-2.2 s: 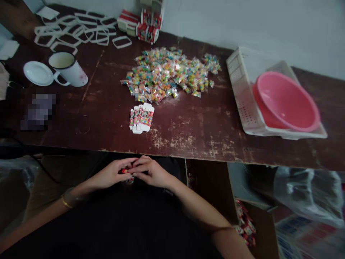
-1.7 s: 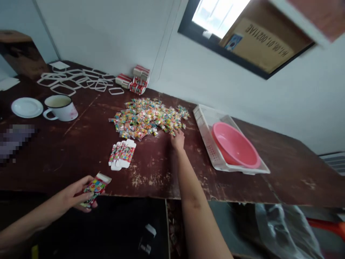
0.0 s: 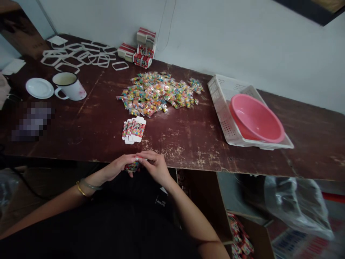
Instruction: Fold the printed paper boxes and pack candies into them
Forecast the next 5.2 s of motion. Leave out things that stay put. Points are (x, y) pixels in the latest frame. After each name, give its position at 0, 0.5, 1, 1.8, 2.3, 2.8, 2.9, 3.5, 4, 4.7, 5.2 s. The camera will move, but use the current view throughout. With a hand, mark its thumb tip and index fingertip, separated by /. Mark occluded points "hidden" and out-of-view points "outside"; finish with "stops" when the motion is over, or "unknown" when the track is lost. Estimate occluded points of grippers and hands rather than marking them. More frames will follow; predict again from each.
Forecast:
printed paper candy box: (133, 165) (142, 171) hidden hidden hidden hidden hidden hidden hidden hidden hidden
printed paper candy box: (139, 129) (139, 129) (139, 129) (134, 166) (140, 173) (127, 192) (123, 195) (120, 190) (109, 167) (138, 172) (133, 171)
small wrapped candy: hidden hidden hidden hidden hidden hidden hidden hidden (162, 122) (148, 163) hidden
left hand: (137, 161)/(145, 161) (150, 168)/(155, 166) (127, 150)/(130, 148) (141, 167)/(140, 167) (142, 172)/(142, 165) (130, 183)/(130, 179) (127, 182)/(130, 173) (119, 191)/(129, 170) (105, 171)/(108, 167) (135, 182)/(142, 170) (137, 178)/(142, 165)
right hand: (140, 158)/(136, 154) (151, 167)/(147, 159) (145, 141)/(143, 133) (135, 162)/(136, 159) (144, 169)/(147, 156) (131, 188)/(129, 184) (129, 185)/(126, 186) (126, 183)/(120, 178) (159, 132)/(160, 125) (153, 162)/(148, 164) (144, 163)/(140, 164)

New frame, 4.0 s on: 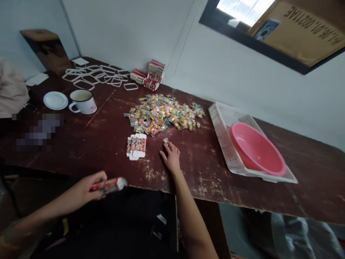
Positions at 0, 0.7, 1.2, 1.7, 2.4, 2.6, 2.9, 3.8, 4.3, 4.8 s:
printed paper candy box: (108, 186) (138, 199) (135, 196) (134, 197) (137, 202) (169, 210) hidden hidden hidden hidden
printed paper candy box: (140, 145) (140, 145) (140, 145) (140, 145) (140, 145) (140, 145) (140, 145) (132, 193) (137, 200) (138, 210)
small wrapped candy: (166, 142) (149, 187) hidden hidden hidden hidden hidden hidden hidden hidden
left hand: (104, 191)/(107, 187) (134, 208)/(142, 194) (136, 203)/(143, 187) (138, 184)/(142, 189) (141, 197)/(144, 199) (148, 200)/(154, 193) (131, 170)/(134, 167) (138, 196)/(135, 195) (139, 200)/(138, 190) (134, 210)/(140, 191)
right hand: (162, 152)/(163, 144) (155, 187)/(150, 188) (146, 187)/(141, 187) (141, 189)/(139, 181) (142, 196)/(139, 184) (172, 198)/(166, 193) (155, 165)/(152, 159) (127, 190)/(130, 185) (140, 196)/(143, 186) (150, 200)/(143, 203)

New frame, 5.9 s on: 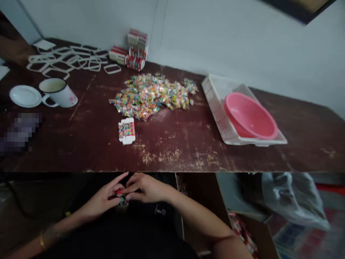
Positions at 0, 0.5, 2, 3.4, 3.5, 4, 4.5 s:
printed paper candy box: (122, 199) (113, 179) (128, 168) (138, 173) (159, 176) hidden hidden
printed paper candy box: (127, 130) (127, 130) (127, 130) (127, 130) (127, 130) (127, 130) (119, 156)
left hand: (124, 194)/(130, 171) (113, 178)/(121, 169) (131, 163)/(136, 164) (144, 171)/(149, 170) (145, 167)/(151, 165) (124, 154)/(126, 150) (125, 155)/(129, 153)
right hand: (129, 190)/(124, 187) (151, 126)/(154, 116) (132, 167)/(126, 161) (149, 168)/(145, 163) (170, 167)/(165, 164) (132, 135)/(127, 127) (127, 160)/(123, 155)

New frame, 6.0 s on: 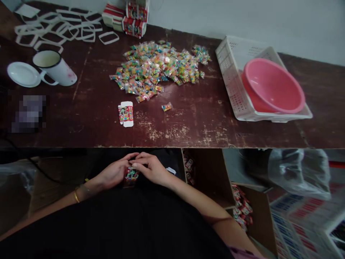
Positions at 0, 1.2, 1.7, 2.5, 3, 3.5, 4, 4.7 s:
printed paper candy box: (131, 174) (133, 171) (132, 174) (125, 140) (137, 152) (135, 152) (133, 152) (145, 155)
small wrapped candy: (167, 107) (167, 107) (167, 107) (154, 139) (140, 140) hidden hidden hidden
left hand: (132, 165)/(139, 155) (134, 171)/(141, 161) (134, 169)/(141, 161) (126, 142)/(127, 140) (144, 155)/(144, 147) (133, 141)/(142, 153) (136, 144)/(143, 148) (150, 151)/(155, 149)
right hand: (133, 165)/(129, 165) (137, 167)/(129, 166) (136, 167)/(128, 169) (151, 141)/(149, 138) (141, 137)/(140, 140) (140, 142)/(139, 143) (138, 147)/(135, 144) (159, 150)/(154, 146)

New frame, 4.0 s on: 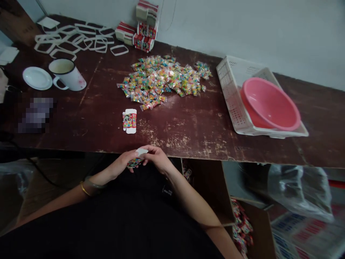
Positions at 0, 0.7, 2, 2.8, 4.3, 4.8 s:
printed paper candy box: (136, 160) (147, 165) hidden hidden hidden hidden
printed paper candy box: (130, 121) (130, 121) (131, 152) (137, 183) (128, 179) (127, 180)
left hand: (138, 151)/(144, 156) (152, 160)/(157, 158) (139, 158)/(137, 159) (135, 176)/(137, 175) (128, 167)/(137, 160) (128, 169)/(137, 159)
right hand: (140, 155)/(138, 152) (160, 160)/(156, 155) (130, 153)/(131, 152) (141, 176)/(139, 172) (130, 167)/(124, 166) (127, 169)/(124, 168)

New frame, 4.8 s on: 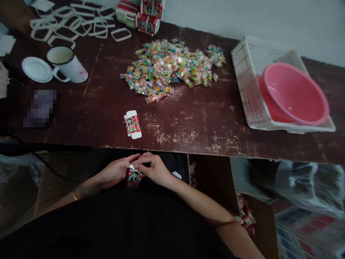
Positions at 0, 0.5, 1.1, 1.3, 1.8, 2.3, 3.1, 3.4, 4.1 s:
printed paper candy box: (134, 177) (134, 171) (133, 169) (134, 170) (137, 173) (135, 171) (123, 180) (129, 149) (142, 156)
small wrapped candy: hidden hidden hidden hidden hidden hidden (161, 95) (170, 122) hidden
left hand: (134, 166)/(143, 154) (133, 177)/(141, 156) (133, 173)/(140, 154) (134, 169)/(140, 155) (132, 170)/(142, 155) (133, 170)/(142, 158) (116, 183)/(123, 177) (132, 147)/(137, 144) (149, 159)/(150, 151)
right hand: (133, 165)/(130, 165) (135, 171)/(131, 168) (135, 162)/(131, 162) (134, 159)/(132, 166) (133, 162)/(131, 168) (134, 161)/(131, 163) (162, 101)/(160, 93) (172, 125)/(169, 121) (148, 143)/(147, 144)

